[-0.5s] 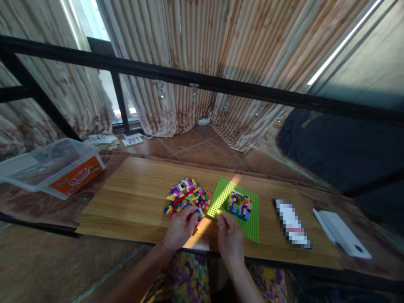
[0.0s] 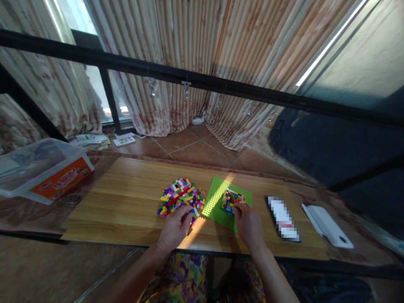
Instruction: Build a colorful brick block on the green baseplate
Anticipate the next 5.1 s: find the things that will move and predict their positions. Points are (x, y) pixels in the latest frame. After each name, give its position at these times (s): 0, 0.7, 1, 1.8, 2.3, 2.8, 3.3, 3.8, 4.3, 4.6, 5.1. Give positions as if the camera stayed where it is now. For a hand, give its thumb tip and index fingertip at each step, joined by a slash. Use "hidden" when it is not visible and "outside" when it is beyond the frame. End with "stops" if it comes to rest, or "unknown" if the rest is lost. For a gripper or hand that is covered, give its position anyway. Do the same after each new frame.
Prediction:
right hand: (235, 207)/(232, 208) (234, 205)/(232, 205) (235, 210)/(233, 207) (234, 209)/(229, 202) (232, 208)/(227, 201) (239, 209)/(238, 206) (236, 205)/(235, 205) (237, 205)/(235, 206) (239, 205)/(234, 202) (237, 206)/(234, 204) (235, 203)/(232, 205)

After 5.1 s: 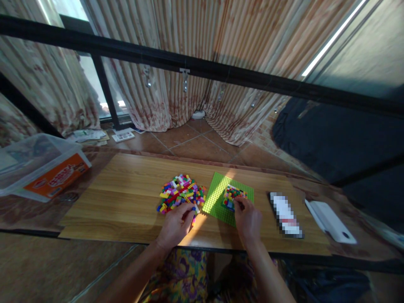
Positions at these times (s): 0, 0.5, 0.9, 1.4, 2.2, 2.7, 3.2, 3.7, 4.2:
small blue brick: hidden hidden hidden hidden hidden hidden (197, 215) (200, 214) (244, 204)
right hand: (237, 200)/(233, 202) (237, 199)/(235, 200) (239, 201)/(236, 200) (237, 205)/(232, 199) (238, 205)/(231, 200) (233, 210)/(230, 202) (201, 217)/(199, 207) (201, 217)/(200, 211) (245, 209)/(242, 206)

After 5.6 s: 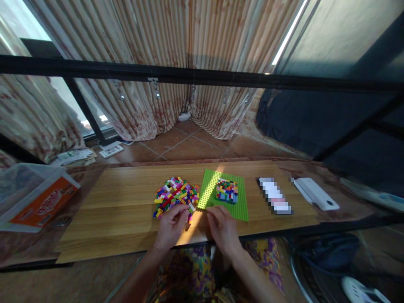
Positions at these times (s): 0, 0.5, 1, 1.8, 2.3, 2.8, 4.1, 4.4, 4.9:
small red brick: hidden (193, 219) (195, 216) (235, 192) (232, 190) (231, 191) hidden hidden hidden
small dark brick: hidden hidden hidden hidden hidden hidden (208, 208) (236, 195) (233, 188)
left hand: (188, 213)/(190, 210) (186, 211)/(188, 208) (191, 218)/(196, 216) (191, 216)/(194, 217) (191, 216)/(193, 216) (191, 216)/(193, 216) (190, 217)/(193, 213) stops
right hand: (212, 214)/(206, 211) (193, 221)/(191, 221) (198, 219)/(193, 217) (237, 195)/(234, 194) (234, 193)/(233, 192) (232, 193)/(233, 192) (210, 209)/(208, 208) (238, 197)/(236, 196) (236, 193)/(231, 189)

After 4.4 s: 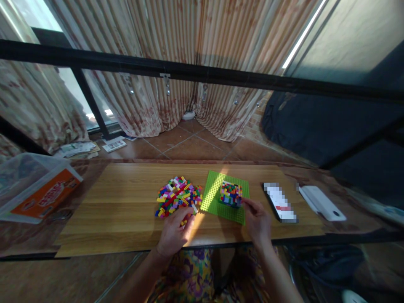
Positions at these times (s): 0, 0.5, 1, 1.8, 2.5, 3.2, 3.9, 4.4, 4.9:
small dark brick: (241, 199) (238, 192) (237, 190) (240, 197) (238, 196) hidden hidden hidden hidden
long red brick: hidden hidden hidden hidden (167, 203) (204, 230) (228, 195) stops
left hand: (192, 217)/(194, 215) (191, 216)/(194, 215) (191, 216)/(195, 216) (191, 216)/(195, 215) (171, 205)/(169, 201) (203, 232)/(207, 231) (184, 228)/(186, 220) stops
right hand: (243, 202)/(240, 200) (241, 198)/(236, 193) (241, 197)/(234, 191) (240, 197)/(242, 193) (237, 196)/(239, 195) (210, 231)/(205, 226) (234, 196)/(232, 196) (233, 197)/(230, 197) (233, 201)/(229, 196)

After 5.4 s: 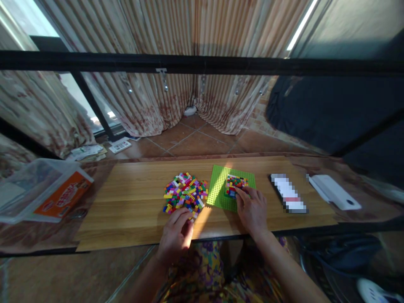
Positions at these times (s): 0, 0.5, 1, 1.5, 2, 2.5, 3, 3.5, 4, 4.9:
small colored brick: hidden hidden hidden hidden (192, 198) (222, 194) (243, 189) stops
right hand: (238, 195)/(235, 188) (208, 204)/(205, 198) (199, 205)/(198, 201) (199, 202)/(196, 197) (196, 198)/(194, 202) (224, 197)/(220, 197) (246, 190)/(241, 190) stops

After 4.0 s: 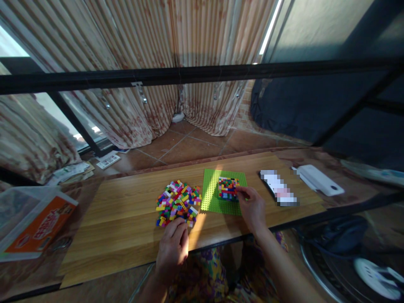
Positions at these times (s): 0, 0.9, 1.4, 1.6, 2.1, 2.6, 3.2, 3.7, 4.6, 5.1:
small pale brick: hidden hidden hidden hidden hidden hidden hidden (188, 228) (224, 209) (226, 195)
right hand: (238, 191)/(235, 189) (236, 191)/(235, 189) (231, 189)/(234, 190) (231, 189)/(233, 190) (233, 189)/(234, 190) (193, 229)/(190, 228) (191, 228)/(187, 231) (191, 229)/(185, 231) (225, 210)/(223, 205) (228, 197)/(226, 195)

